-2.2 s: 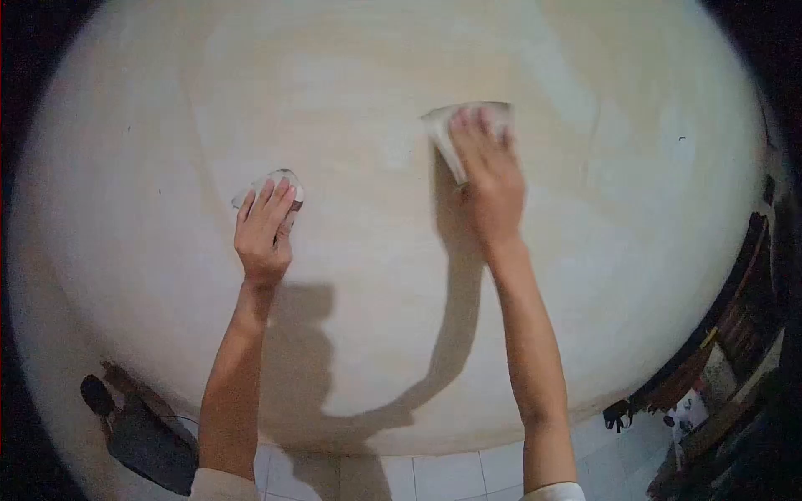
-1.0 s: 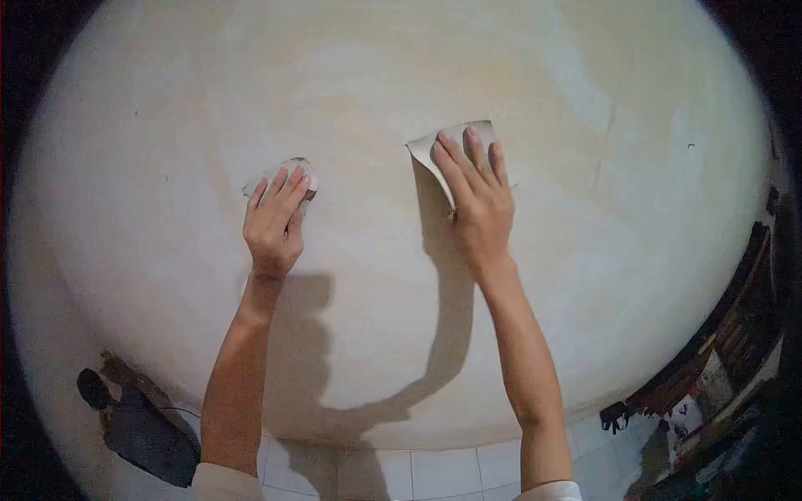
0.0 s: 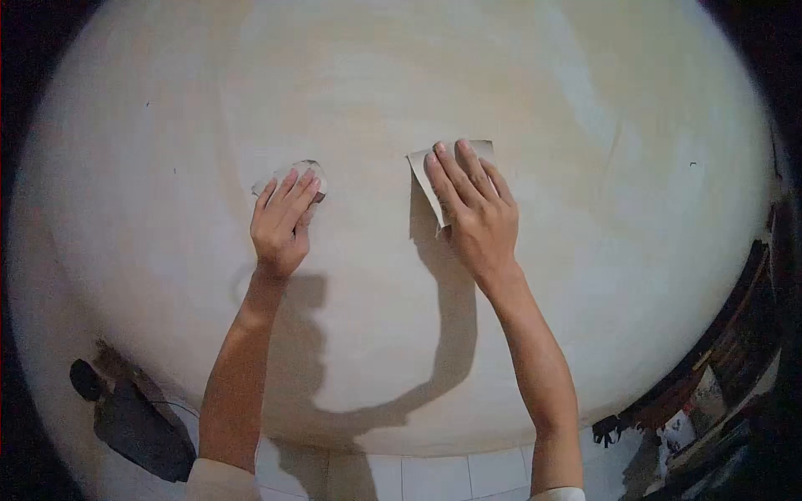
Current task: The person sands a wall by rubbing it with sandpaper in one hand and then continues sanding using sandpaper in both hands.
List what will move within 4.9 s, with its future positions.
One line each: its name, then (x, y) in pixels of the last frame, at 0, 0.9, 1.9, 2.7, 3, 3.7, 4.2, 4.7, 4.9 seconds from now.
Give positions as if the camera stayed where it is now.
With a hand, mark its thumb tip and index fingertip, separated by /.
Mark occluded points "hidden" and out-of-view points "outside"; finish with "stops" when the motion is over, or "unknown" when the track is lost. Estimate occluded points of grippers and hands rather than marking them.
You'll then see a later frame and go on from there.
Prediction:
rectangular sandpaper sheet: (456, 178) (457, 174) (468, 173) (462, 178) (451, 181) (462, 174) (439, 203) (440, 199) (465, 169)
right hand: (444, 192)/(435, 159) (444, 192)/(433, 159) (457, 178)/(451, 152) (454, 177)/(450, 150) (437, 190)/(429, 163) (446, 188)/(426, 161) (444, 213)/(416, 188) (450, 221)/(433, 187) (470, 184)/(449, 146)

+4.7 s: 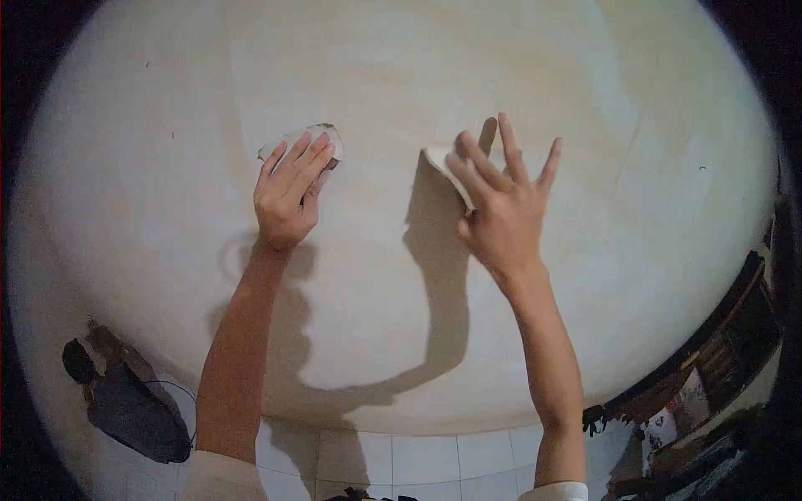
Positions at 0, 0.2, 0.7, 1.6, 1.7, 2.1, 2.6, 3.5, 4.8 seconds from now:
rectangular sandpaper sheet: (461, 174) (491, 145) (519, 106) (473, 121) (496, 112) (486, 112) (499, 125) (489, 168) (487, 195)
right hand: (469, 198)/(455, 161) (493, 162)/(476, 120) (498, 109)/(500, 78) (456, 138)/(440, 103) (485, 127)/(474, 88) (462, 123)/(463, 86) (475, 135)/(480, 101) (463, 180)/(468, 149) (455, 213)/(450, 174)

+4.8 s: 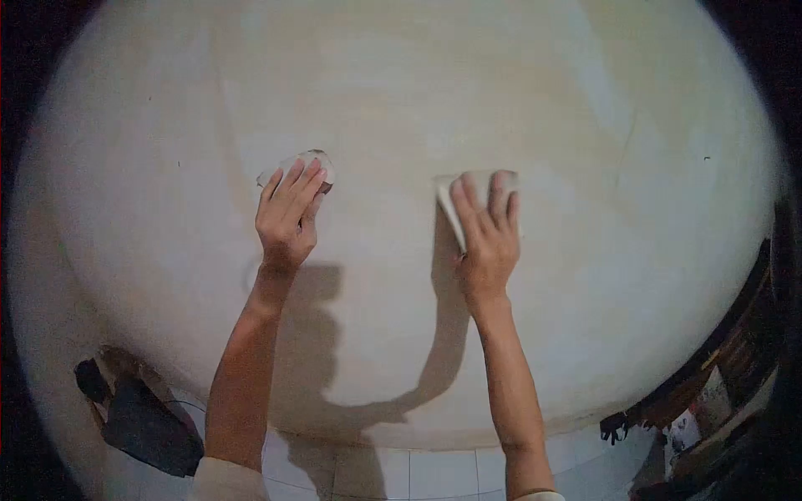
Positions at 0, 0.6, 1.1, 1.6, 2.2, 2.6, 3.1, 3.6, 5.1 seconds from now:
rectangular sandpaper sheet: (480, 207) (468, 193) (439, 175) (397, 158) (371, 150) (354, 160) (354, 169) (393, 137) (401, 115)
worn crumpled sandpaper piece: (299, 173) (299, 174) (278, 180) (163, 186) stops
left hand: (314, 192)/(322, 169) (314, 192)/(322, 171) (286, 196)/(297, 179) (167, 198)/(162, 180) stops
right hand: (451, 227)/(441, 189) (447, 206)/(443, 169) (418, 191)/(412, 149) (372, 173)/(376, 130) (354, 167)/(355, 120) (340, 185)/(335, 144) (359, 184)/(346, 136) (382, 155)/(383, 105) (378, 141)/(373, 90)

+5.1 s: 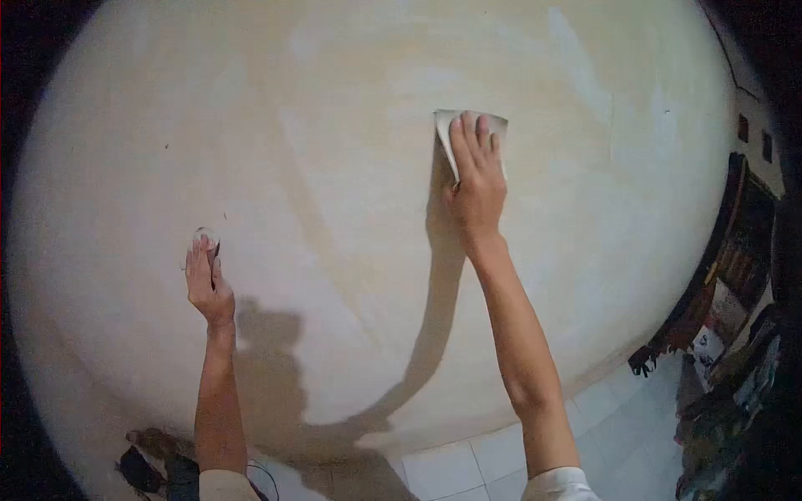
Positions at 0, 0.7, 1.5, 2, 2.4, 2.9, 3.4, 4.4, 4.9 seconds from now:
rectangular sandpaper sheet: (471, 143) (447, 158) (486, 139) (492, 128) (501, 126) (468, 130) (390, 139) (467, 135) (448, 179)
right hand: (449, 165)/(447, 124) (440, 175)/(423, 139) (474, 159)/(472, 118) (490, 151)/(479, 108) (486, 148)/(488, 106) (460, 146)/(457, 108) (397, 155)/(374, 122) (447, 157)/(433, 120) (443, 196)/(430, 162)

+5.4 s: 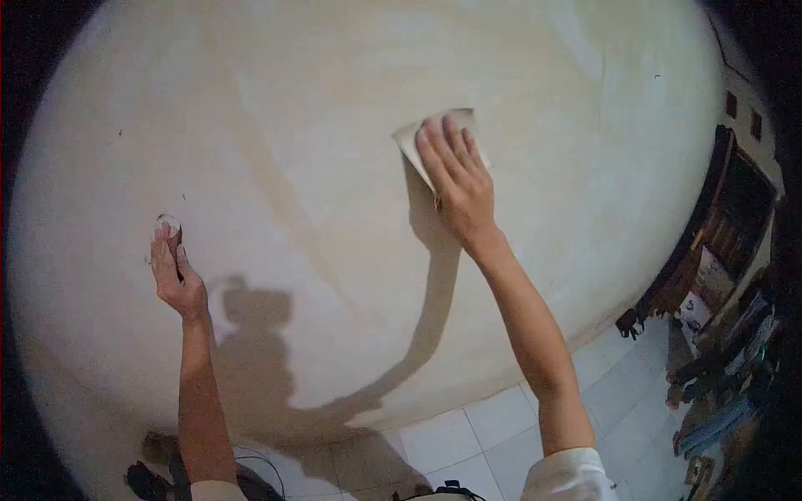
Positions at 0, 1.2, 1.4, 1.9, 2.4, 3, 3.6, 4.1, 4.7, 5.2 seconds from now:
rectangular sandpaper sheet: (442, 148) (517, 84) (425, 83) (388, 26) (349, 9) (341, 10) outside (293, 19) (318, 23) (304, 52)
right hand: (430, 166)/(422, 131) (491, 106)/(499, 64) (424, 113)/(400, 72) (371, 53)/(370, 6) (334, 35)/outside (325, 38)/outside (380, 14)/outside (289, 49)/(270, 17) (317, 54)/(298, 17) (291, 73)/(275, 41)

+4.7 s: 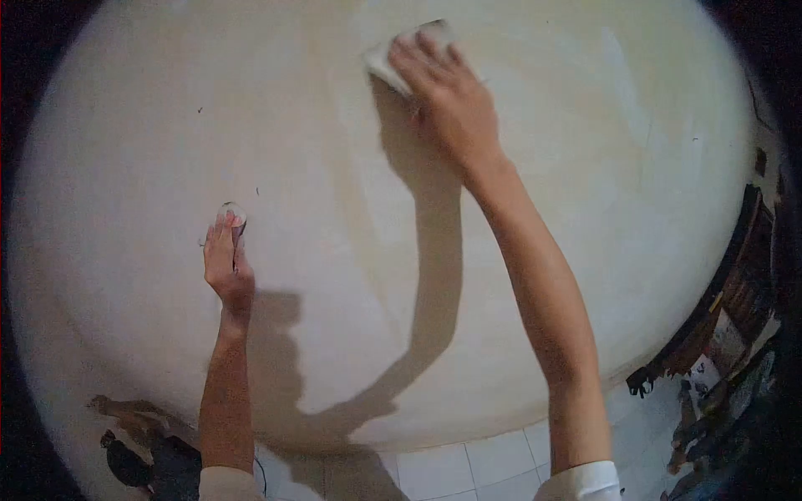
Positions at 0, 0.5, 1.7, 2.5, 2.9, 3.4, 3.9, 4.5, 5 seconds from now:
rectangular sandpaper sheet: (416, 61) (400, 86) (446, 93) (467, 314) (443, 368) (488, 268) (484, 269) (481, 263) (477, 266)
worn crumpled sandpaper piece: (227, 224) (227, 223) (227, 223) (380, 142) (390, 77) (397, 87) (359, 56) (344, 84) (329, 105)
left hand: (235, 235)/(231, 216) (234, 237)/(231, 218) (234, 234)/(232, 215) (371, 169)/(402, 132) (388, 96)/(415, 61) (388, 105)/(415, 67) (370, 85)/(379, 43) (359, 103)/(361, 59) (337, 119)/(330, 83)
right hand: (410, 89)/(399, 52) (384, 102)/(375, 69) (454, 106)/(442, 72) (473, 339)/(459, 294) (436, 387)/(435, 353) (478, 293)/(473, 250) (469, 289)/(470, 252) (461, 285)/(466, 250) (456, 297)/(469, 250)

